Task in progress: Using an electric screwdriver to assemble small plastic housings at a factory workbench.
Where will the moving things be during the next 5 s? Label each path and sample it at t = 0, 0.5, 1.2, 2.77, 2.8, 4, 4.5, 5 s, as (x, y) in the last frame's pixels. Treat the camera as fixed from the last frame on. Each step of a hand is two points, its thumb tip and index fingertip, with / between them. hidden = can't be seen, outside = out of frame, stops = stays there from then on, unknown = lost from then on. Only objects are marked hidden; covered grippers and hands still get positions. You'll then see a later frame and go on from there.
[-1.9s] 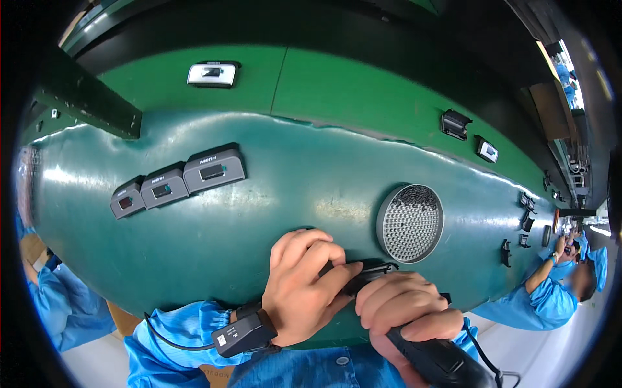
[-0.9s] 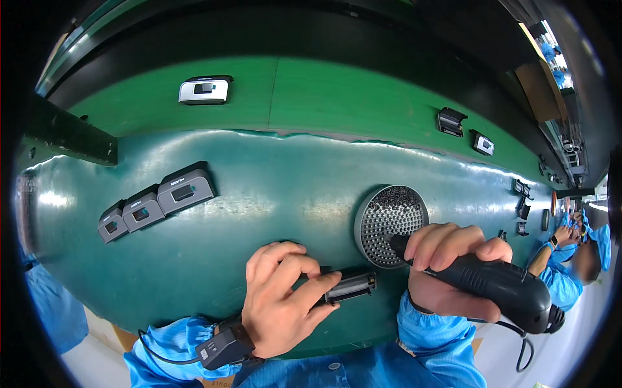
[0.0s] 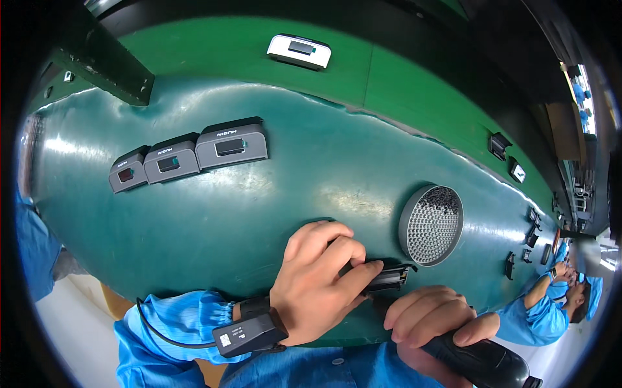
black electric screwdriver: (462, 351) outside (585, 314) outside outside (576, 283) (575, 280) (573, 286)
small gray and black plastic housing: (374, 277) (374, 271) (518, 150) stops
left hand: (355, 297)/(379, 268) (361, 305)/(385, 279) (534, 137)/(545, 80) outside outside (529, 283)/(538, 272) (532, 287)/(538, 278) (530, 288)/(534, 280)
right hand: outside/(475, 339) outside/(456, 372) unknown

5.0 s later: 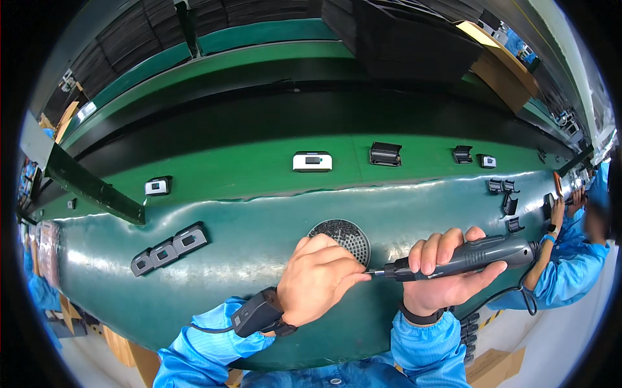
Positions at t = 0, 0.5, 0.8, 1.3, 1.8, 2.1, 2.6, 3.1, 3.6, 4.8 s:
black electric screwdriver: (457, 259) (456, 259) (459, 259) (461, 262) (496, 211) (494, 231) (374, 310) (262, 298) (256, 303) (368, 245)
small gray and black plastic housing: (312, 161) (312, 161) (312, 161) (312, 161) (337, 154) (309, 150) (295, 304) (310, 312) (314, 313) (323, 309)
left hand: (363, 281)/(359, 273) (364, 282)/(359, 275) (366, 282)/(360, 273) (363, 283)/(361, 256) (370, 141)/(345, 147) (349, 154)/(335, 147) (266, 326)/(270, 314) (258, 302)/(261, 294) (260, 304)/(263, 296) (297, 287)/(303, 276)
right hand: (505, 267)/(475, 230) (504, 267)/(474, 230) (506, 268)/(477, 231) (506, 280)/(470, 238) (522, 208)/(493, 190) (526, 228)/(497, 207) (427, 341)/(391, 273) (258, 335)/(256, 289) (249, 337)/(248, 292) (385, 277)/(372, 226)

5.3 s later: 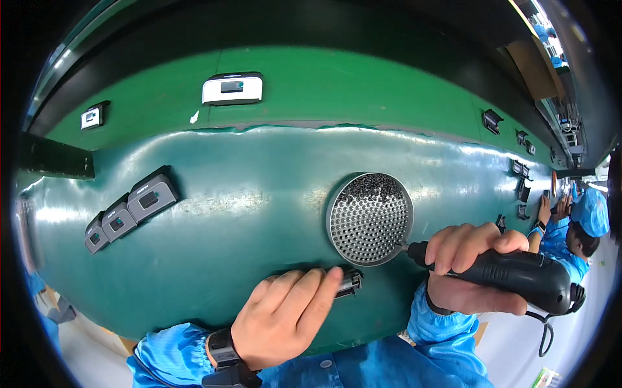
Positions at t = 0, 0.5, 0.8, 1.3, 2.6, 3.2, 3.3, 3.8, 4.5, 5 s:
black electric screwdriver: (496, 271) (496, 269) (487, 301) (423, 339) (494, 238) (491, 268) (486, 320) (339, 387) (319, 386) outside
small gray and black plastic housing: (332, 283) (332, 283) (319, 289) (312, 283) (332, 283) (318, 298) (311, 302) (292, 306) (287, 304) (291, 316)
left hand: (318, 306)/(333, 276) (320, 301)/(331, 271) (309, 306)/(321, 275) (306, 304)/(315, 274) (317, 305)/(331, 271) (315, 314)/(311, 290) (312, 317)/(308, 293) (292, 318)/(289, 297) (289, 315)/(286, 297) (292, 323)/(289, 306)
right hand: (519, 326)/(507, 239) (524, 320)/(511, 233) (512, 357)/(517, 281) outside/(446, 340) (528, 296)/(520, 209) (522, 326)/(526, 233) (525, 376)/(539, 305) outside/(345, 385) outside outside

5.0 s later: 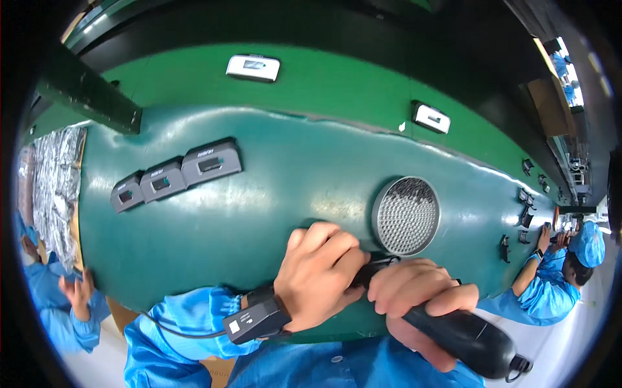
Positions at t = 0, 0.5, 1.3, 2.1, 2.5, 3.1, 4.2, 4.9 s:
black electric screwdriver: (445, 325) (509, 203) (509, 206) (516, 226) (513, 218) (515, 243) (439, 303) (572, 340)
small gray and black plastic housing: (369, 267) (378, 247) (378, 249) (384, 261) (384, 256) (381, 257) (368, 265) (363, 256)
left hand: (357, 281)/(364, 261) (377, 265)/(396, 221) (376, 264)/(392, 222) (384, 280)/(405, 253) (383, 273)/(405, 245) (375, 272)/(393, 241) (356, 289)/(373, 253) (369, 320)/(399, 266)
right hand: (443, 373)/(446, 303) (538, 242)/(526, 184) (534, 246)/(521, 186) (542, 263)/(538, 207) (538, 253)/(529, 198) (538, 286)/(538, 225) (463, 345)/(445, 283) unknown

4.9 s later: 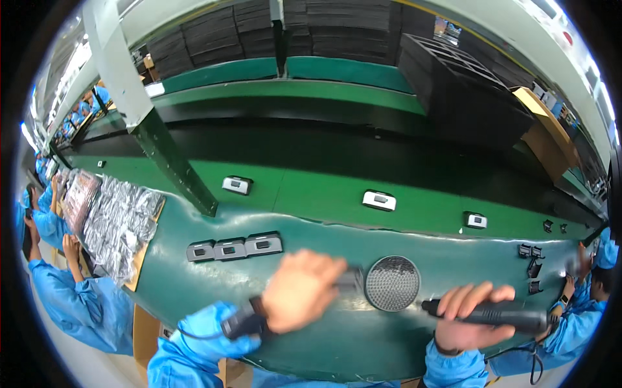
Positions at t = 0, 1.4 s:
black electric screwdriver: (486, 313) (421, 252)
small gray and black plastic housing: (342, 280) (353, 181)
small gray and black plastic housing: (379, 200) (348, 264)
left hand: (333, 294)/(342, 265) (341, 279)/(353, 268)
right hand: (513, 333)/(497, 293) (438, 266)/(421, 239)

